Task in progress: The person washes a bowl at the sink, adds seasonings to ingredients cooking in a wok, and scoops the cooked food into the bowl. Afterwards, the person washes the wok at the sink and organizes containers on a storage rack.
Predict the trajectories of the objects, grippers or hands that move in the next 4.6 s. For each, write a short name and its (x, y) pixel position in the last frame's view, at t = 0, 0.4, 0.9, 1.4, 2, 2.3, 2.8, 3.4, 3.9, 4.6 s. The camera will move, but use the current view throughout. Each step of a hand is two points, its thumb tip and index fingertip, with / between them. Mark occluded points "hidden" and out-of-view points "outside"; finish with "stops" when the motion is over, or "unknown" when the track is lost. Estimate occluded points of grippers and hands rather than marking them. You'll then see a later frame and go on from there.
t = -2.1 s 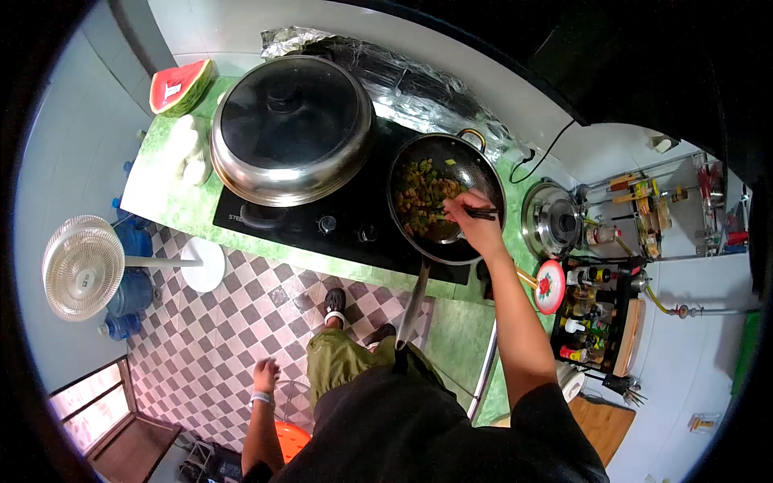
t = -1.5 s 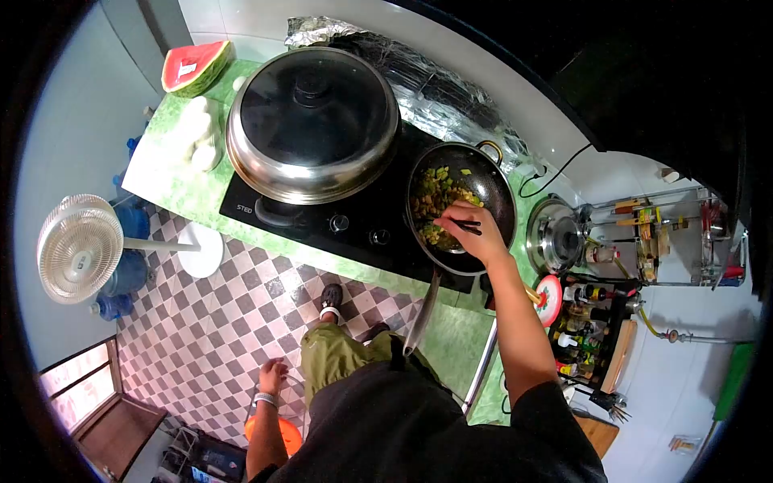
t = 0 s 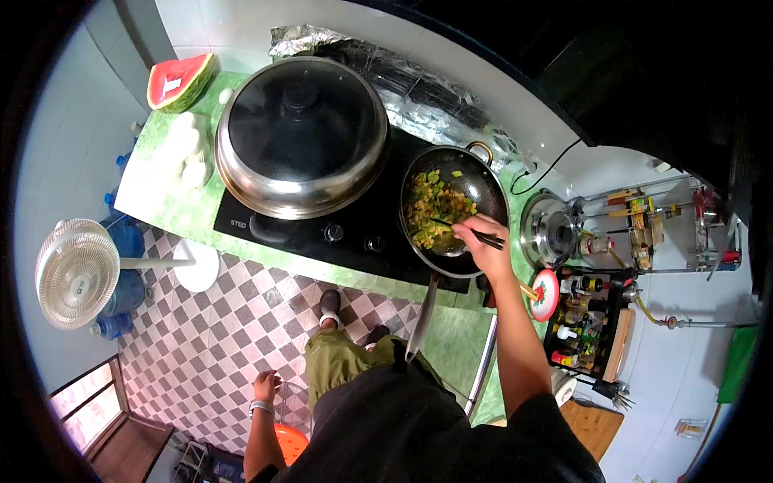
black chopsticks: (471, 233) (544, 265) (603, 452) (549, 440) (542, 456) (540, 432) (526, 398) (509, 446) (486, 447) (483, 480)
left hand: (271, 374)/(275, 371) (273, 366)/(277, 364) (273, 333)/(275, 331) (289, 357)/(291, 355) (551, 448)/(546, 437) (549, 422)/(550, 431) (533, 392)/(530, 398) (511, 445)/(512, 443) (488, 446)/(484, 446) (484, 479)/(477, 480)
right hand: (458, 229)/(461, 228) (579, 267)/(563, 271) (641, 442)/(624, 451) (561, 446)/(553, 447) (543, 455)/(547, 451) (522, 453)/(533, 446) unknown

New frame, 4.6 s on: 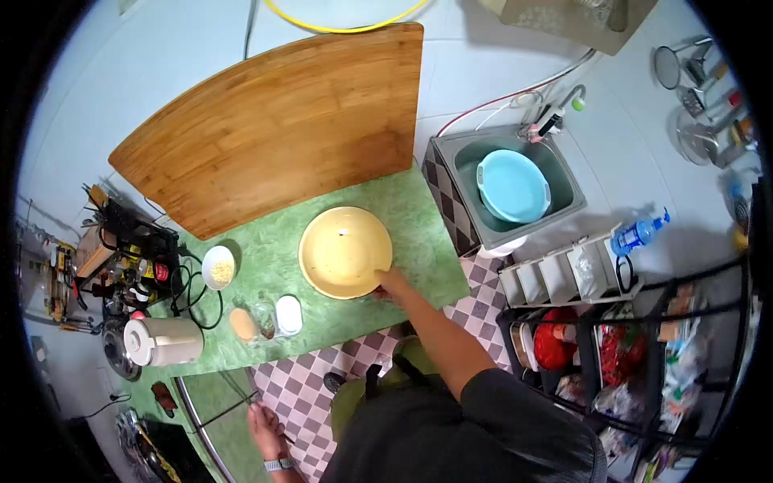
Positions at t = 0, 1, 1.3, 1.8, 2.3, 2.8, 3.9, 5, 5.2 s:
black chopsticks: (255, 408) (349, 266) (356, 265) (366, 264) (390, 254) stops
yellow enamel bowl: (345, 252) (583, 211) (568, 185) (533, 162) (532, 172) (537, 165) (515, 139) (626, 184) (651, 189)
left hand: (253, 406)/(263, 410) (348, 289)/(352, 289) (351, 296)/(344, 283) (360, 300)/(348, 284) (376, 296)/(359, 285) (412, 322)/(392, 312) (428, 311)/(412, 302) (601, 201)/(600, 205) (625, 200)/(622, 206)
right hand: (376, 271)/(376, 274) (593, 256)/(587, 258) (582, 217)/(580, 219) (546, 182)/(549, 181) (544, 201)/(540, 203) (548, 192)/(546, 196) (536, 155)/(536, 142) (682, 212)/(683, 214) (672, 213)/(667, 212)

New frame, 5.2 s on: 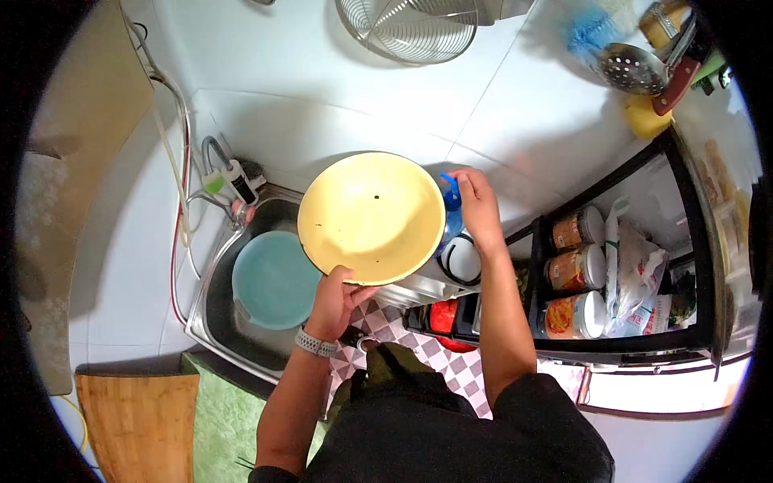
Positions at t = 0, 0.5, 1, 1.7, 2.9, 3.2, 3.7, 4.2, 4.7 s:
yellow enamel bowl: (372, 219) (373, 211) (364, 211) (277, 266) (261, 267) (263, 266) (270, 277) stops
steel wool scrubber: (251, 171) (251, 171) (251, 171) (251, 171) hidden hidden (275, 243) (285, 293) (285, 299)
left hand: (349, 267)/(362, 258) (359, 266)/(367, 253) (347, 260)/(357, 251) (272, 309)/(280, 303) (262, 302)/(266, 299) (265, 300)/(268, 297) (276, 305)/(278, 302) (285, 308)/(288, 307) (281, 311)/(285, 307)
right hand: (461, 172)/(451, 171) (450, 181)/(450, 179) (447, 180)/(447, 178) (288, 192)/(276, 183) (267, 187)/(259, 173) (247, 180)/(248, 164) (272, 251)/(266, 233) (290, 299)/(284, 298) (293, 304)/(283, 305)

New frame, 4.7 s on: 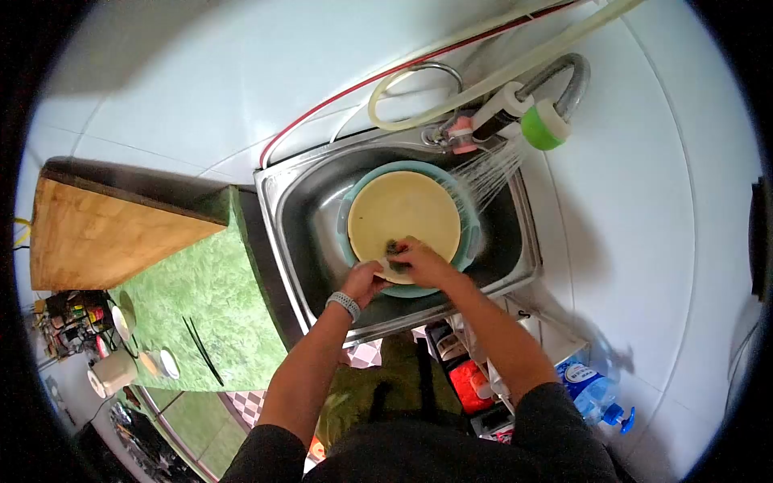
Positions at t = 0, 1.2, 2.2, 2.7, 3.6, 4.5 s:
yellow enamel bowl: (403, 226) (404, 236) (400, 228) (396, 224) (401, 235) (336, 225)
steel wool scrubber: (396, 254) (420, 211) (409, 257) (400, 256) (371, 218) (473, 240)
left hand: (382, 265)/(387, 261) (373, 251)/(378, 256) (364, 248)/(354, 230) (362, 246)/(353, 231) (366, 262)/(353, 236) (331, 281)/(351, 273)
right hand: (400, 273)/(390, 260) (432, 219)/(422, 202) (411, 250)/(403, 237) (402, 259)/(393, 253) (379, 220)/(372, 206) (483, 232)/(484, 213)

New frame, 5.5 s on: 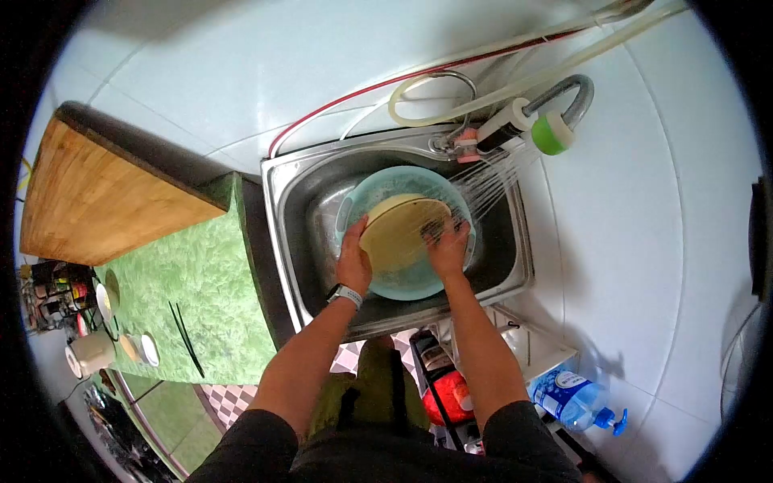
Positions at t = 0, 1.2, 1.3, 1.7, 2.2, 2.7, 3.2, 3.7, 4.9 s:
yellow enamel bowl: (405, 233) (393, 230) (385, 227) (330, 221) (431, 212) (458, 211) (487, 225) (468, 245) (445, 236)
steel wool scrubber: (435, 229) (435, 180) (438, 165) (455, 198) (506, 224) hidden hidden hidden hidden
left hand: (358, 251)/(365, 218) (361, 260)/(358, 245) (357, 265)/(356, 252) (340, 267)/(360, 265) (397, 248)/(386, 234) (410, 221)/(405, 200) (438, 214)/(436, 199) (435, 209)/(435, 187) (343, 248)/(350, 242)
right hand: (435, 237)/(451, 214) (436, 191)/(442, 171) (434, 180)/(444, 163) (454, 210)/(459, 203) (495, 231)/(503, 231) (495, 248)/(493, 244) (496, 268)/(495, 263) (479, 285)/(478, 278) (460, 277)/(459, 269)

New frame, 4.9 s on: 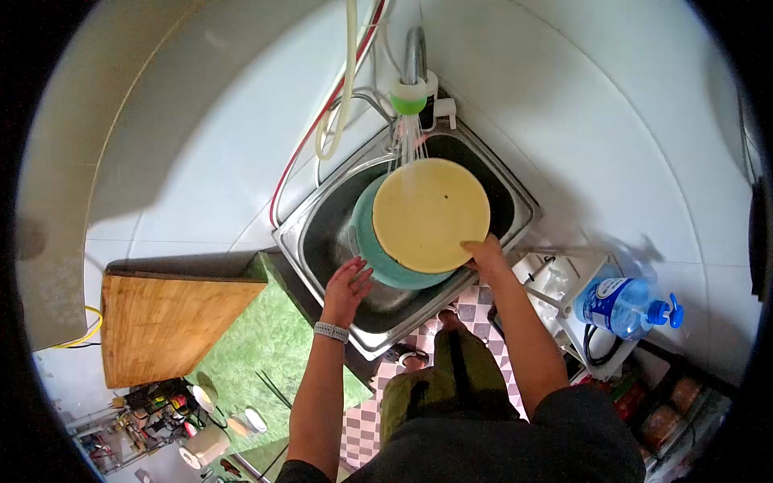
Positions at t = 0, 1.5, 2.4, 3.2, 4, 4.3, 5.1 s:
yellow enamel bowl: (431, 215) (424, 209) (438, 179) (432, 224) (401, 174) (389, 215) (420, 192)
left hand: (352, 266)/(358, 260) (389, 236)/(386, 218) (392, 184)/(392, 164) (417, 184)/(426, 170) (409, 214)/(379, 180) (393, 221)/(360, 206) (402, 234)/(406, 225)
right hand: (460, 243)/(460, 236) (451, 242)/(452, 236) (447, 177)/(437, 174) (459, 239)/(452, 224) (391, 180)/(393, 177) (365, 203)/(366, 191) (468, 185)/(486, 159)

